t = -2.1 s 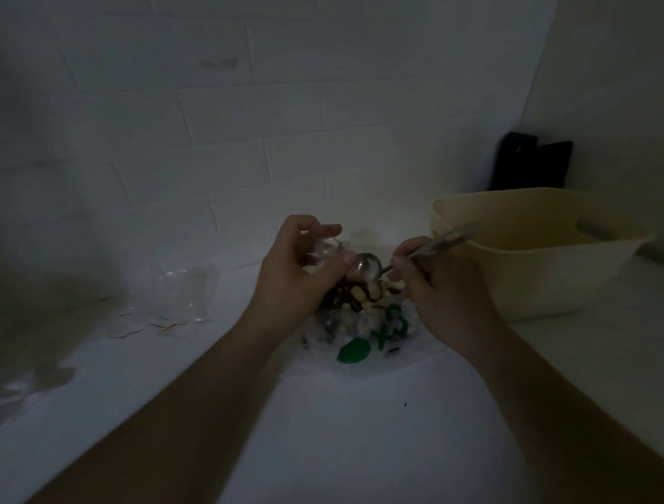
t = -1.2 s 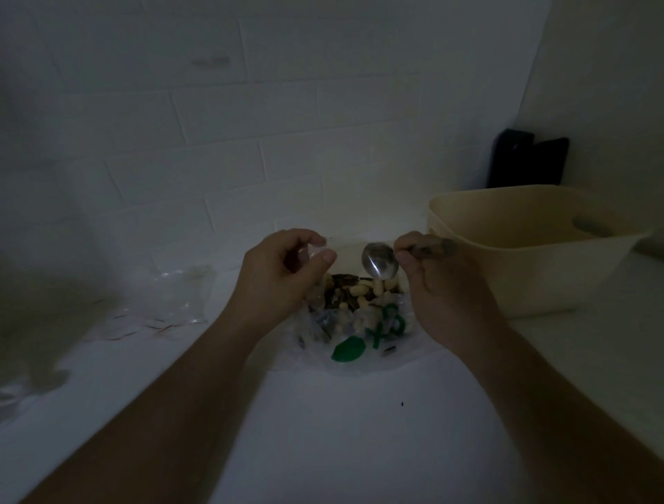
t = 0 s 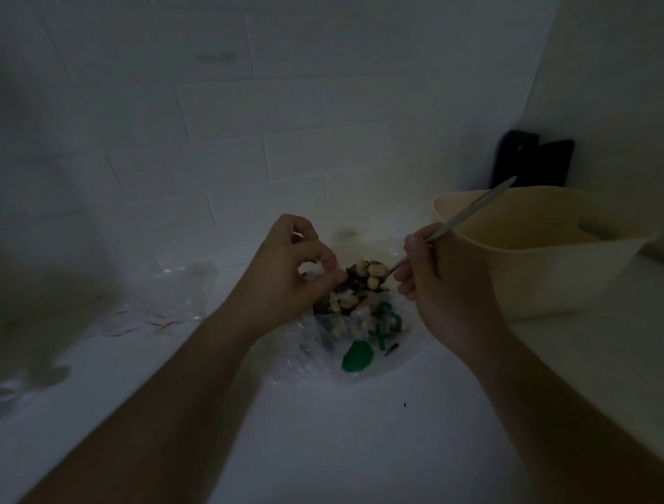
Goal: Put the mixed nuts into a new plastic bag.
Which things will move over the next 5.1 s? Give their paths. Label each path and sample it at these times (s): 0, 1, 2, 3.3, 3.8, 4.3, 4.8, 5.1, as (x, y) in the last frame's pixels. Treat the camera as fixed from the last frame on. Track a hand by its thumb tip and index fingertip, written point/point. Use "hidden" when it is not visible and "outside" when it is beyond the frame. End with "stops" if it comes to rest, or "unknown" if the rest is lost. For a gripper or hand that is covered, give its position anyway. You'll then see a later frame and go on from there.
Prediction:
metal spoon: (430, 239) (419, 232) (403, 248) (411, 248) (417, 245) (406, 278) (408, 252) (391, 267)
small clear zip bag: (314, 272) (351, 275) (345, 272) (333, 268) (334, 277) (328, 271) (324, 273) (313, 271)
left hand: (341, 276)/(335, 271) (378, 291)/(344, 228) (375, 281)/(333, 223) (359, 270)/(316, 212) (346, 282)/(344, 277) (316, 249)/(319, 253) (322, 254)/(315, 259) (305, 242)/(300, 247)
right hand: (414, 232)/(405, 254) (408, 227)/(401, 234) (388, 248)/(387, 247) (395, 244)/(396, 247) (406, 242)/(396, 244) (390, 279)/(373, 267) (403, 248)/(388, 252) (381, 264)/(371, 278)

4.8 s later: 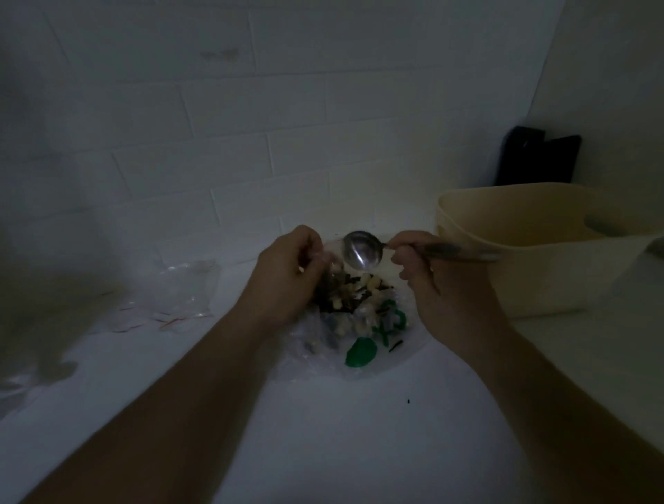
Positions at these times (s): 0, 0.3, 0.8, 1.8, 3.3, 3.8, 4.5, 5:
metal spoon: (412, 248) (394, 264) (402, 255) (458, 219) (407, 257) (401, 292) (411, 324) (418, 346)
small clear zip bag: (328, 270) (317, 268) (318, 269) (361, 289) (345, 266) (320, 272) (365, 255) (376, 261)
left hand: (326, 251)/(318, 256) (308, 239)/(304, 244) (310, 244)/(305, 248) (371, 307)/(374, 265) (374, 271)/(348, 260) (316, 265)/(330, 257) (361, 241)/(349, 211) (371, 260)/(368, 252)
right hand: (407, 245)/(391, 249) (385, 261)/(374, 275) (389, 253)/(378, 274) (445, 213)/(432, 225) (392, 261)/(387, 246) (385, 289)/(366, 286) (353, 267)/(358, 252) (385, 262)/(363, 253)

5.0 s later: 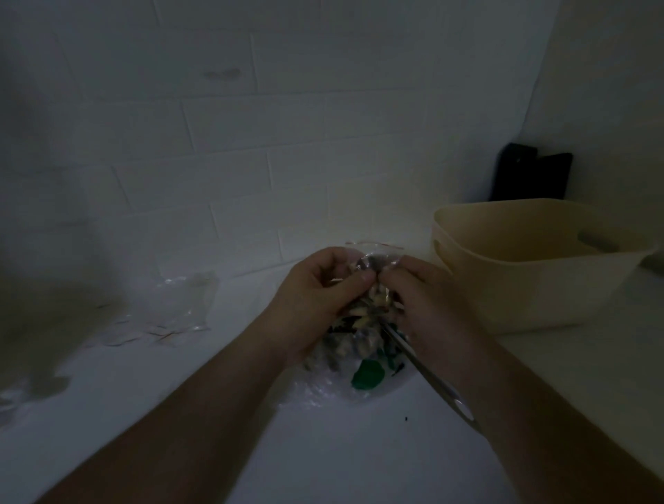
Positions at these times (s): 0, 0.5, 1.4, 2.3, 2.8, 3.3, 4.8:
small clear zip bag: (373, 275) (362, 269) (371, 283) (358, 287) (357, 285) (361, 289) (367, 300)
left hand: (368, 275)/(365, 266) (362, 272)/(371, 268) (360, 276)/(364, 272) (337, 259)/(347, 264) (335, 259)/(346, 266) (342, 261)/(352, 270) (356, 276)/(364, 281)
right hand: (382, 276)/(360, 268) (378, 268)/(363, 258) (374, 268)/(370, 256) (382, 263)/(379, 264) (384, 261)/(380, 266) (382, 261)/(377, 270) (369, 271)/(367, 279)

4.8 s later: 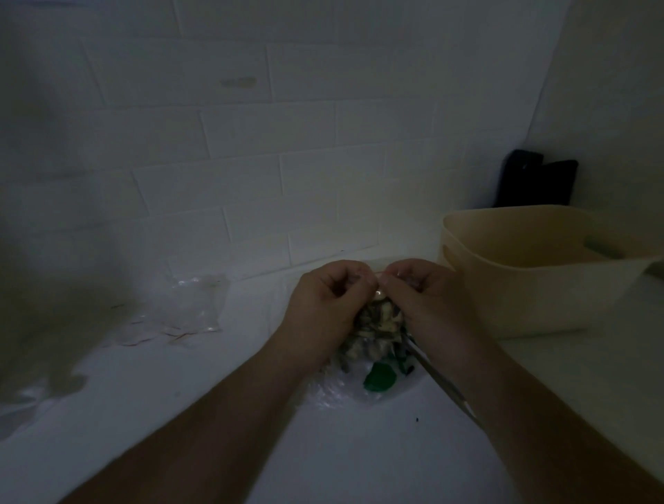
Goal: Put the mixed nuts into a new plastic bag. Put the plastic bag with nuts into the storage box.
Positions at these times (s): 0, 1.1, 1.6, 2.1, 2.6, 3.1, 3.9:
small clear zip bag: (379, 303) (366, 299) (378, 275) (380, 271) (380, 267) (390, 266) (604, 171)
left hand: (368, 280)/(376, 285) (347, 270)/(357, 277) (370, 280)/(367, 280) (364, 278)/(369, 265) (369, 287)/(370, 275) (367, 271)/(368, 274) (475, 239)/(473, 241)
right hand: (381, 275)/(379, 283) (383, 271)/(381, 276) (407, 253)/(393, 262) (377, 277)/(369, 268) (384, 269)/(370, 264) (392, 261)/(375, 264) (612, 175)/(632, 163)

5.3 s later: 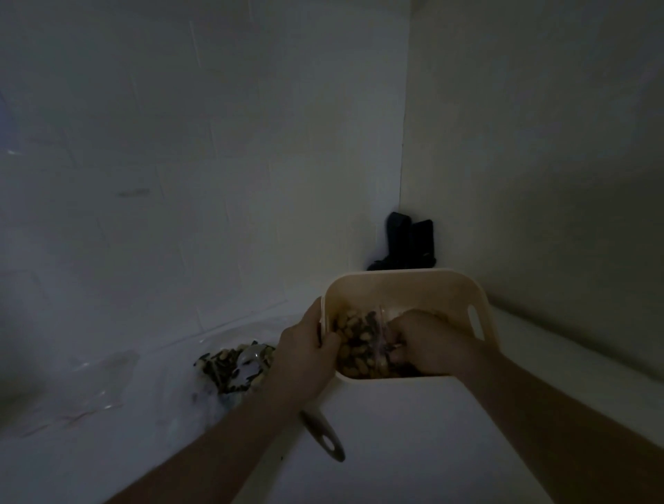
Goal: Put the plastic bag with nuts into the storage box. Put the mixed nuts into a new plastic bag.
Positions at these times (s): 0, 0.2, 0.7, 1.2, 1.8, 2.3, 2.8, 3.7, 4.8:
beige plastic storage box: (408, 330) (407, 332) (408, 331) (400, 319) (322, 343) stops
small clear zip bag: hidden hidden hidden hidden (80, 388) (84, 372) (205, 334) (232, 347) (242, 335)
left hand: (334, 329)/(343, 303) (333, 326)/(342, 301) (335, 327)/(342, 301) (309, 322)/(313, 302) (211, 417)/(218, 386) (89, 398)/(95, 398) (224, 356)/(233, 340) (98, 403)/(126, 376) (250, 349)/(248, 347)
right hand: (392, 355)/(390, 353) (390, 356)/(385, 345) (377, 356)/(379, 366) (342, 320)/(343, 323) (238, 381)/(254, 359) (236, 373)/(249, 347) (234, 361)/(214, 358) (249, 350)/(246, 349) (256, 339)/(256, 340)

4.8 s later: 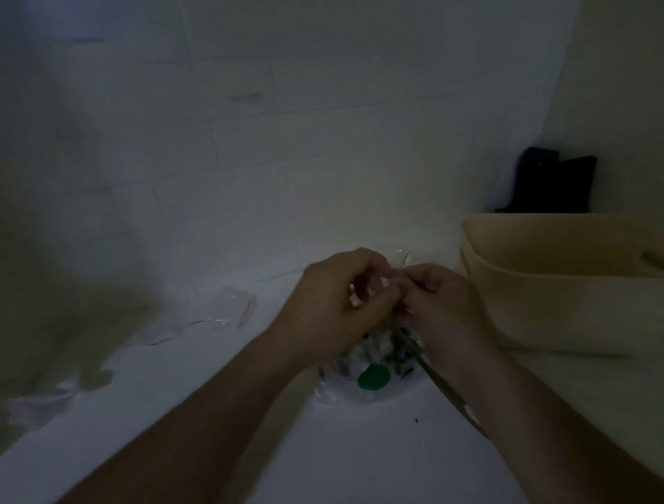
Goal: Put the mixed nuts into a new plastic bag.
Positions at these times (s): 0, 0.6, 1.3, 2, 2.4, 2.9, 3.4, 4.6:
metal spoon: (427, 369) (427, 369) (427, 369) (427, 369) (427, 369) (427, 369) (427, 369) (411, 305)
small clear zip bag: (392, 268) (378, 269) (375, 281) (362, 308) (367, 314) (371, 302) (359, 310) (362, 323)
left hand: (392, 288)/(389, 284) (358, 286)/(366, 283) (361, 289)/(359, 293) (385, 342)/(383, 266) (361, 330)/(371, 291) (372, 329)/(362, 238) (385, 342)/(376, 265) (382, 346)/(376, 307)
right hand: (389, 278)/(387, 279) (377, 283)/(390, 290) (390, 288)/(391, 277) (373, 299)/(368, 295) (392, 305)/(381, 299) (398, 293)/(392, 278) (377, 300)/(382, 277) (419, 293)/(402, 293)

